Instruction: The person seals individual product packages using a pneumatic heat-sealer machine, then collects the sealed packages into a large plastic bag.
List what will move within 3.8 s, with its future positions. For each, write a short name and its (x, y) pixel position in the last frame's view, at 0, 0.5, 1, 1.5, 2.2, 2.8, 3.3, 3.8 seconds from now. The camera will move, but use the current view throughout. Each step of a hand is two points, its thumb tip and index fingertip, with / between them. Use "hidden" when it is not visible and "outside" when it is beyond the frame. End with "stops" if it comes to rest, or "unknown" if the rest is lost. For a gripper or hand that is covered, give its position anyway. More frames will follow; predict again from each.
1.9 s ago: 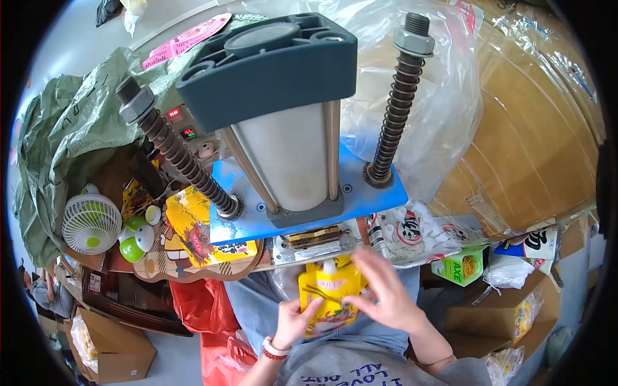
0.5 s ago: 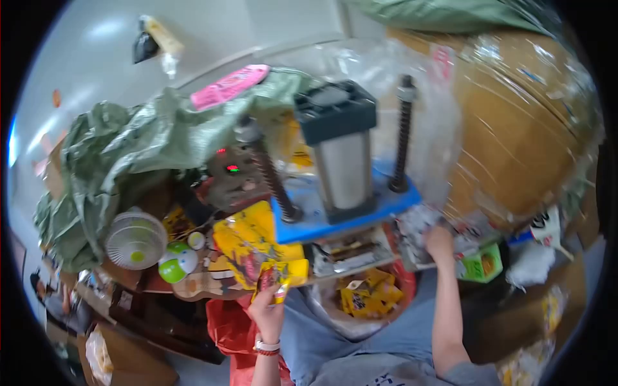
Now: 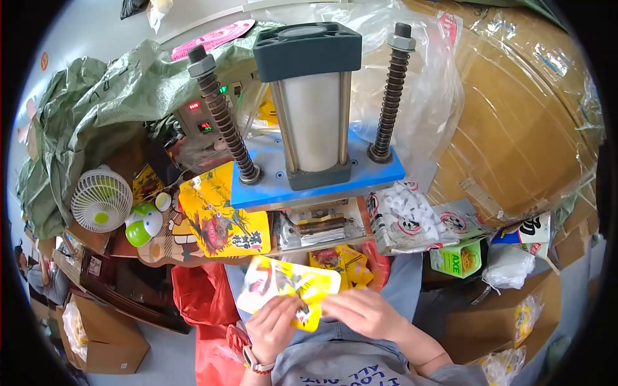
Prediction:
yellow printed pouch: (288, 291) (327, 251) (323, 242) (323, 242) hidden hidden hidden hidden
yellow printed pouch: (222, 216) (222, 216) (236, 240) (308, 291) (324, 235) (324, 235) hidden hidden
yellow printed pouch: hidden hidden hidden (223, 212) (223, 212) (282, 273) (325, 258) (326, 253)
left hand: (287, 313)/(297, 302) (316, 243)/(319, 244) (252, 263)/(246, 239) (301, 314)/(304, 304) (302, 241)/(286, 227) (280, 290)/(286, 275) (321, 245)/(324, 240) (262, 264)/(245, 232)
right hand: (332, 318)/(326, 306) (406, 220)/(415, 204) (406, 253)/(404, 235) (338, 334)/(330, 317) (392, 245)/(393, 236) (336, 297)/(319, 278) (401, 232)/(409, 208) (392, 253)/(399, 234)

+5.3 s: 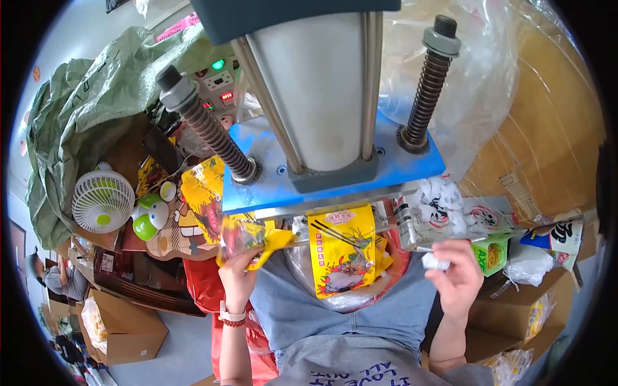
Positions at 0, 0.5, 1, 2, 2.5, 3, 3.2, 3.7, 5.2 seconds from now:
yellow printed pouch: (251, 241) (331, 310) (344, 254) hidden hidden hidden hidden hidden hidden
yellow printed pouch: hidden (223, 209) (223, 209) (351, 274) (345, 245) (345, 245) (345, 245) hidden hidden
yellow printed pouch: hidden hidden hidden (221, 209) (221, 209) (283, 276) (323, 317) (347, 255) hidden
yellow printed pouch: hidden hidden hidden hidden hidden hidden (225, 212) (225, 212) (340, 256)
white plastic spout: (436, 262) (354, 311) hidden hidden hidden hidden hidden hidden hidden
white plastic spout: hidden hidden hidden hidden (426, 242) (338, 284) hidden hidden hidden
left hand: (259, 259)/(257, 247) (338, 313)/(337, 300) (334, 230)/(336, 229) (343, 287)/(338, 279) (311, 236)/(299, 220) (289, 284)/(286, 276) (324, 323)/(328, 309) (337, 234)/(339, 227) (333, 235)/(334, 228)
right hand: (422, 276)/(436, 256) (351, 332)/(353, 302) (416, 237)/(417, 231) (351, 295)/(369, 241) (422, 247)/(423, 235) (352, 299)/(350, 286) (347, 347)/(340, 334) (424, 229)/(430, 214) (423, 220)/(427, 208)

